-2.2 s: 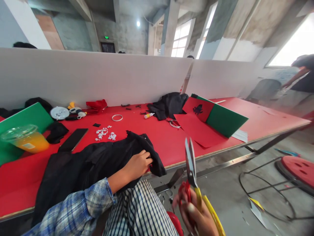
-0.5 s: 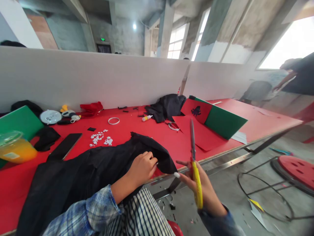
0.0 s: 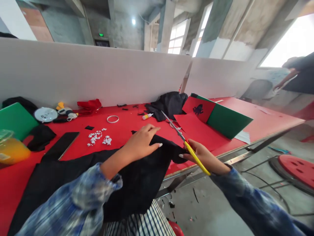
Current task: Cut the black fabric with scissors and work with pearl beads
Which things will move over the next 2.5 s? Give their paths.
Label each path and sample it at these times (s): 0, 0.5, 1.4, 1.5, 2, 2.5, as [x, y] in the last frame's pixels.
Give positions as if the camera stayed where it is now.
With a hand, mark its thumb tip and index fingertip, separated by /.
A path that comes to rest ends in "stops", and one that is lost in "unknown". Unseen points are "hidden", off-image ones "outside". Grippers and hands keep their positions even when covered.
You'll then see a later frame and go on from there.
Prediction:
scissors with yellow and red handles: [184, 140] [189, 130] [127, 74] [125, 69] [131, 73] [126, 77]
large black fabric piece: [110, 180] [136, 171] [95, 143] [93, 140] [103, 134] [97, 137]
left hand: [161, 146]/[162, 132] [168, 146]/[165, 145] [107, 112]/[111, 111] [106, 108]/[110, 107] [115, 106]/[114, 100] [108, 104]/[108, 100]
right hand: [179, 155]/[185, 150] [181, 144]/[188, 140] [114, 95]/[127, 93] [111, 90]/[124, 88] [116, 89]/[130, 90] [116, 99]/[125, 94]

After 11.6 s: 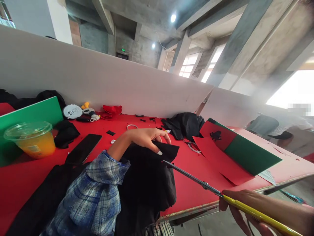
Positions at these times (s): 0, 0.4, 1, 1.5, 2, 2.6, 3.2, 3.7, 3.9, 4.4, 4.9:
scissors with yellow and red handles: hidden hidden hidden [202, 140] [248, 145] [259, 161] [257, 164] [258, 167] [257, 168] [258, 169] [213, 166]
large black fabric piece: [140, 184] [138, 184] [138, 184] [144, 183] [161, 168] [163, 183] [154, 188] [155, 188] [156, 188] [161, 192] [159, 193]
left hand: [161, 154]/[170, 147] [159, 154]/[171, 147] [160, 157]/[169, 144] [176, 159]/[176, 149] [164, 141]/[160, 141] [172, 150]/[176, 149] [129, 120]/[121, 128] [109, 116]/[105, 116] [138, 153]/[134, 143] outside/[152, 209] [165, 200]/[165, 192]

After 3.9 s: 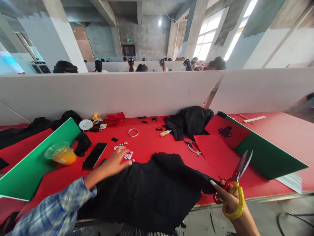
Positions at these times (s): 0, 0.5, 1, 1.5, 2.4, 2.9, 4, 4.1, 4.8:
scissors with yellow and red handles: [236, 184] [241, 182] [197, 173] [213, 167] [204, 167] [200, 169] [204, 170] stops
large black fabric piece: [145, 190] [146, 194] [148, 193] [148, 189] [149, 186] [136, 186] [132, 196] [137, 194] [193, 145]
left hand: [129, 162]/[128, 152] [137, 227]/[139, 206] [151, 200]/[153, 193] [139, 193]/[146, 188] [110, 192]/[106, 181] [88, 178]/[87, 169] [92, 220]/[112, 205] [91, 206]/[108, 193] [166, 137]/[179, 135]
right hand: [212, 182]/[224, 184] [217, 180]/[229, 187] [194, 181]/[201, 180] [206, 175]/[212, 178] [202, 175]/[206, 176] [200, 173]/[205, 173] [179, 198]/[170, 179] [176, 204]/[169, 181] [196, 191]/[188, 179]

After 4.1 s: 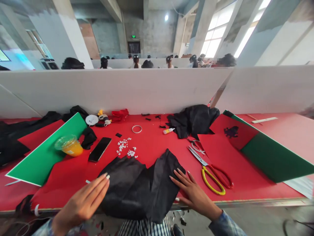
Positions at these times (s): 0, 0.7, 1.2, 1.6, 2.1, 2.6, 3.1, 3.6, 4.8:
large black fabric piece: [140, 186] [197, 142] [177, 163] [177, 163] [177, 163] [176, 163] [184, 166] [180, 157] [160, 163]
pile of white pearl beads: [127, 147] [127, 147] [127, 147] [126, 137] [123, 143] stops
left hand: [97, 193]/[113, 183] [170, 133]/[183, 131] [142, 155]/[142, 143] [128, 140]/[129, 136] [127, 154]/[127, 145] [161, 179]/[164, 177] [176, 167]/[178, 148] [170, 138]/[167, 139] [142, 183]/[143, 186]
right hand: [177, 198]/[171, 177] [198, 187]/[190, 175] [163, 187]/[158, 172] [136, 197]/[134, 176] [174, 195]/[170, 186] [199, 186]/[190, 181] [194, 159]/[187, 162] [198, 134]/[195, 139] [192, 197]/[178, 190]

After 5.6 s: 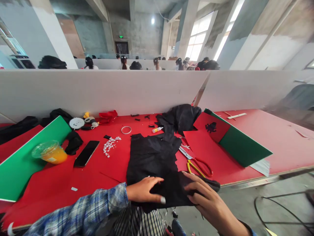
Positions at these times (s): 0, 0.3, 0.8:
large black fabric piece: [156, 167] [161, 184] [159, 178]
left hand: [164, 204]/[164, 182] [164, 177]/[165, 177] [167, 145]/[166, 144]
right hand: [194, 194]/[192, 205] [200, 188]/[197, 196] [176, 189]/[164, 175]

